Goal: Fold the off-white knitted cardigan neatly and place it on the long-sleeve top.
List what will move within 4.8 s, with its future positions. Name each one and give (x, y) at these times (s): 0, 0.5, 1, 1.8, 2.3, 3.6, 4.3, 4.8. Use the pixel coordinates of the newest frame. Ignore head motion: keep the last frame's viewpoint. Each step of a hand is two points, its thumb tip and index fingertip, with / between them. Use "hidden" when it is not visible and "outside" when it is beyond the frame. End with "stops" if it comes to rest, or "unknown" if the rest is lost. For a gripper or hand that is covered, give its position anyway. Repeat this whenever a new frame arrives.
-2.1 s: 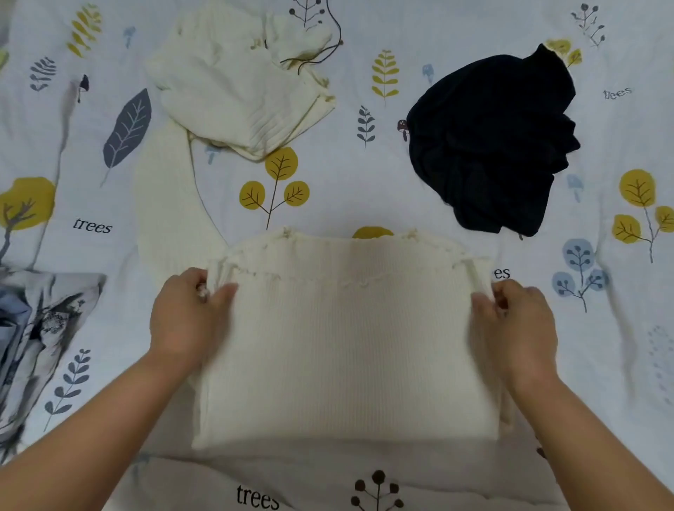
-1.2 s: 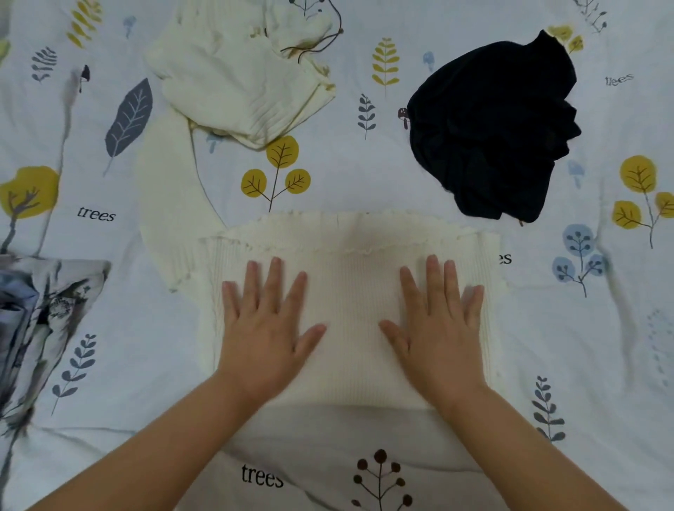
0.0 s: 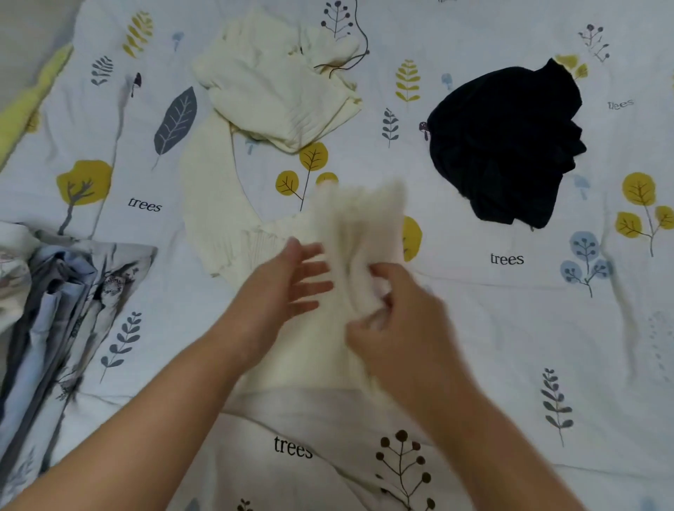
off-white knitted cardigan: (326, 300) (296, 295) (300, 299) (289, 314) hidden hidden outside outside
left hand: (296, 236)/(334, 249) (266, 261)/(236, 232) (295, 326)/(288, 283) (282, 321)/(263, 257) (159, 344)/(72, 186) unknown
right hand: (354, 315)/(354, 259) (327, 300)/(334, 271) (314, 347)/(339, 310) (325, 326)/(356, 276) (281, 357)/(348, 200) unknown

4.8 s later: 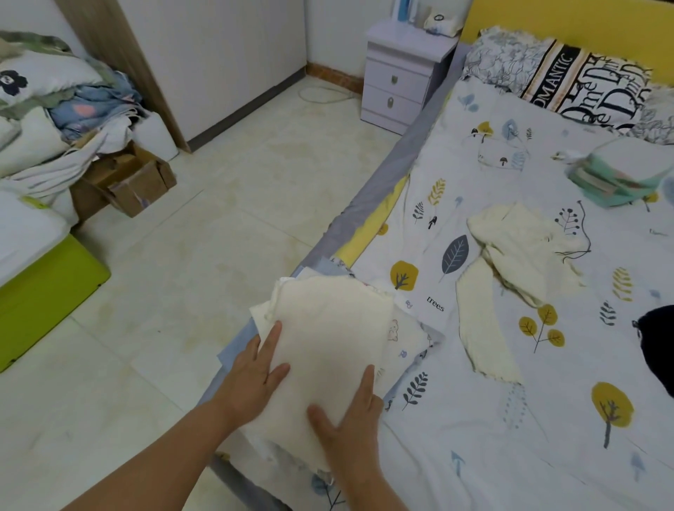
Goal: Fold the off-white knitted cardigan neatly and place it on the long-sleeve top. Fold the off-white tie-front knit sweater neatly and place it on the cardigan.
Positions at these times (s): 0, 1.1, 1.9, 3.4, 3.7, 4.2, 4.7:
off-white knitted cardigan: (321, 363) (323, 319) stops
off-white tie-front knit sweater: (518, 256) (518, 256) (518, 256) outside outside outside outside
left hand: (291, 361)/(277, 319) (490, 343)/(496, 343) (511, 303)/(502, 290) outside unknown
right hand: (306, 400)/(372, 361) (557, 416)/(542, 394) (609, 326)/(599, 309) outside outside unknown

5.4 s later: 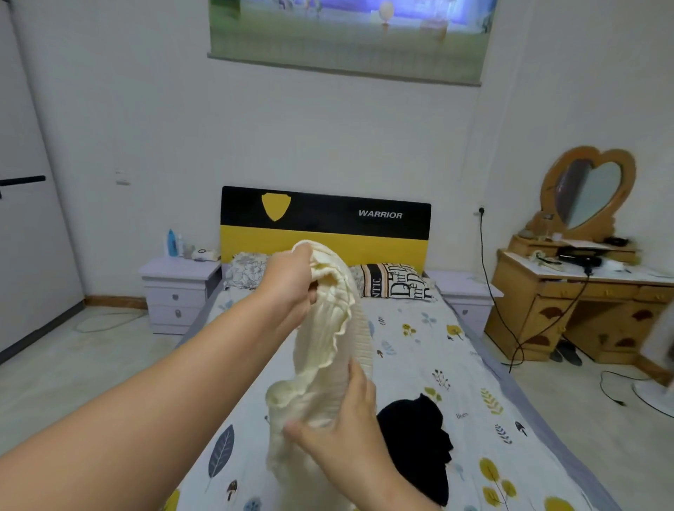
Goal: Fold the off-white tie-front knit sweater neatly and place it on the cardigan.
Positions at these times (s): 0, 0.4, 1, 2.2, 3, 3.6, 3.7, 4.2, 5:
off-white tie-front knit sweater: (324, 379) (315, 369) (332, 411) outside outside outside outside outside outside
left hand: (307, 252)/(318, 256) (303, 253)/(316, 247) (266, 292)/(245, 305) (224, 381)/(198, 426) (269, 452)/(252, 468) (271, 433)/(270, 435) (273, 439)/(268, 439) (247, 464)/(244, 453) outside
right hand: (286, 418)/(346, 351) (294, 414)/(319, 377) (456, 296)/(446, 303) (534, 410)/(547, 445) (409, 453)/(414, 461) (363, 429)/(366, 432) (359, 438)/(366, 436) (385, 459)/(380, 442) outside

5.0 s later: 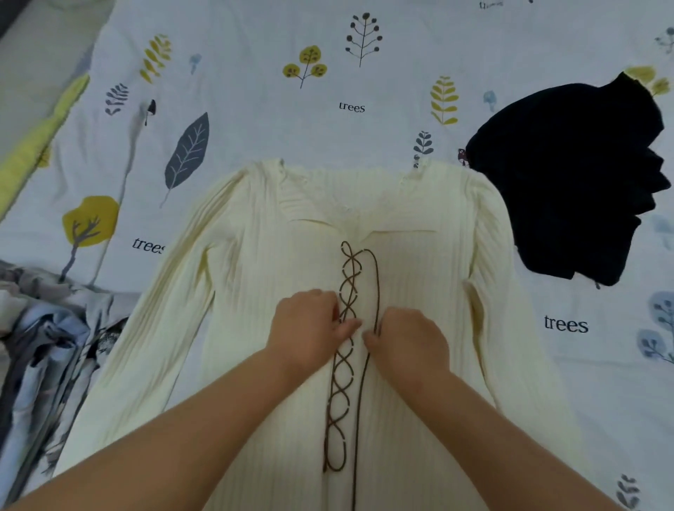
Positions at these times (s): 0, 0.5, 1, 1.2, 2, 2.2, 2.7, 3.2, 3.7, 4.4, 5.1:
off-white tie-front knit sweater: (343, 353) (344, 362) (348, 356) (349, 360) (337, 365) (335, 372) (329, 369) (336, 379) (342, 371) (357, 362) (333, 388)
left hand: (357, 308)/(337, 313) (319, 250)/(305, 242) (248, 291)/(250, 282) (283, 301)/(289, 294) (307, 332)/(298, 344) (326, 358)/(315, 373) (264, 365)/(253, 369) (244, 397)/(252, 383) (219, 407)/(223, 382) (125, 392)/(130, 354) (184, 346)/(159, 369)
right hand: (372, 319)/(380, 332) (377, 255)/(387, 234) (560, 378)/(569, 368) (547, 390)/(556, 389) (400, 434)/(403, 384) (420, 447)/(412, 469) (322, 401)/(321, 413) (442, 280)/(451, 263) (457, 287)/(477, 260) (345, 301)/(361, 261) (122, 465)/(179, 373)

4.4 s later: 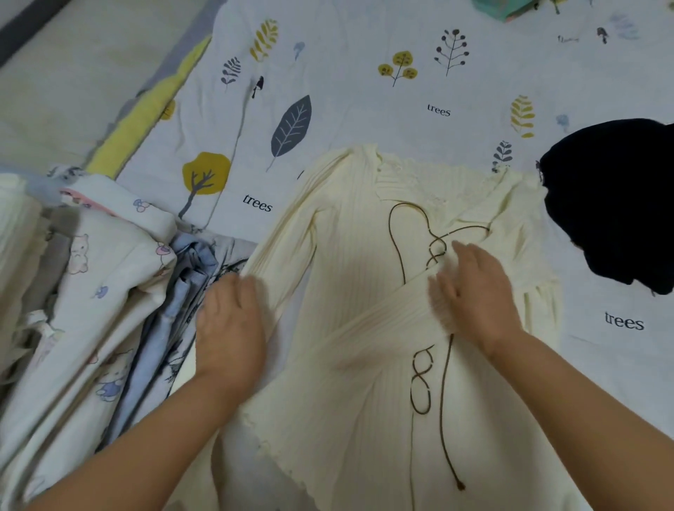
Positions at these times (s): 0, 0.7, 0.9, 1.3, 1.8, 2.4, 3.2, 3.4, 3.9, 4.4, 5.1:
off-white tie-front knit sweater: (416, 337) (423, 344) (428, 347) (416, 345) (428, 352) (415, 347) (402, 327) (397, 327) (404, 331) (402, 339) (414, 345)
left hand: (238, 323)/(243, 291) (336, 278)/(321, 291) (422, 281)/(428, 293) (348, 315)/(335, 317) (404, 473)/(398, 472) (394, 288)/(403, 281) (355, 203)/(357, 209) (331, 187)/(327, 187) (412, 310)/(408, 265) (276, 352)/(335, 313) (271, 415)/(320, 406)
right hand: (440, 271)/(454, 240) (310, 354)/(333, 298) (377, 362)/(372, 310) (440, 368)/(452, 330) (457, 369)/(468, 401) (496, 445)/(482, 430) (532, 463)/(523, 450) (550, 451)/(545, 422) (468, 366)/(484, 341) (561, 460)/(540, 398) (576, 510)/(518, 440)

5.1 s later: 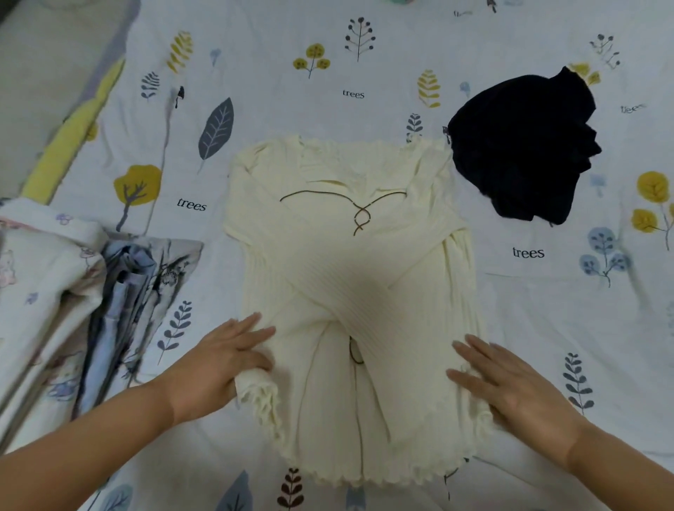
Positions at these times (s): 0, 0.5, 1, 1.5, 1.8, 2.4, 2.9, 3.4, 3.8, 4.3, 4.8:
off-white tie-front knit sweater: (356, 308) (361, 233) (359, 208) (356, 202) (362, 213) (353, 253) (357, 261) (344, 237) (295, 228) (281, 246) (289, 253)
left hand: (226, 390)/(270, 373) (259, 211)/(275, 209) (265, 189)/(256, 184) (273, 194)/(237, 178) (240, 197)/(239, 175) (307, 235)/(293, 205) (357, 286)/(345, 270) (330, 210)/(342, 201) (291, 219)/(281, 198) (273, 253)/(237, 224) (274, 252)/(235, 223)
right hand: (507, 418)/(450, 370) (483, 233)/(474, 241) (459, 200)/(465, 187) (442, 192)/(447, 208) (452, 205)/(455, 221) (401, 231)/(421, 202) (467, 275)/(469, 279) (407, 239)/(409, 227) (239, 261)/(242, 255) (287, 276)/(320, 242) (319, 245)/(353, 215)

